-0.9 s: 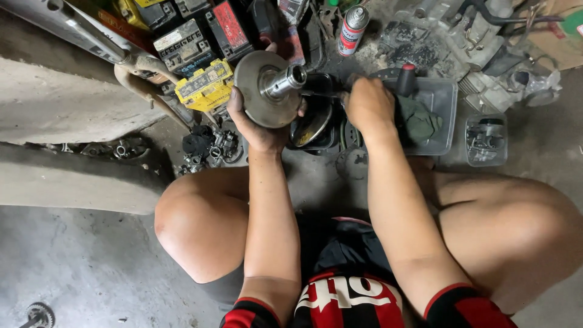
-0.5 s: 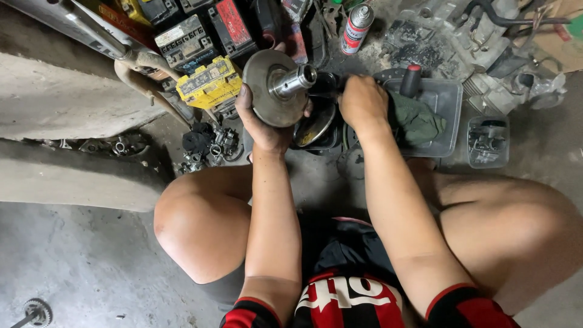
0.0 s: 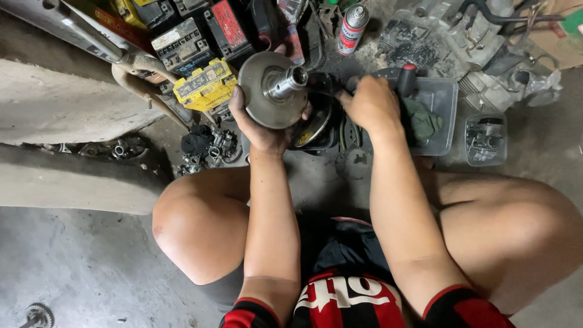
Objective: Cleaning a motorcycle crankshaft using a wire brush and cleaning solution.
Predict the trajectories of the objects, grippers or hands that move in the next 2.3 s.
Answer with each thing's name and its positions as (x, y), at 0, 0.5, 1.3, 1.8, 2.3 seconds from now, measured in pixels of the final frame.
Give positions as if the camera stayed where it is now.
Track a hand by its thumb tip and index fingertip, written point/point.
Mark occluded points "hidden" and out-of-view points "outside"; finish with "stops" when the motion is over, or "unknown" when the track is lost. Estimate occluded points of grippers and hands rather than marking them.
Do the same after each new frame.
dark wire brush: (330, 92) (350, 75) (359, 81) (360, 87) (359, 87)
left hand: (223, 79)/(271, 59) (247, 79)/(285, 52) (256, 85)/(282, 57) (256, 87)/(286, 79) (272, 99)/(276, 46)
right hand: (341, 90)/(358, 90) (363, 76)/(378, 74) (378, 82)/(400, 74) (379, 82)/(394, 96) (374, 86)/(386, 100)

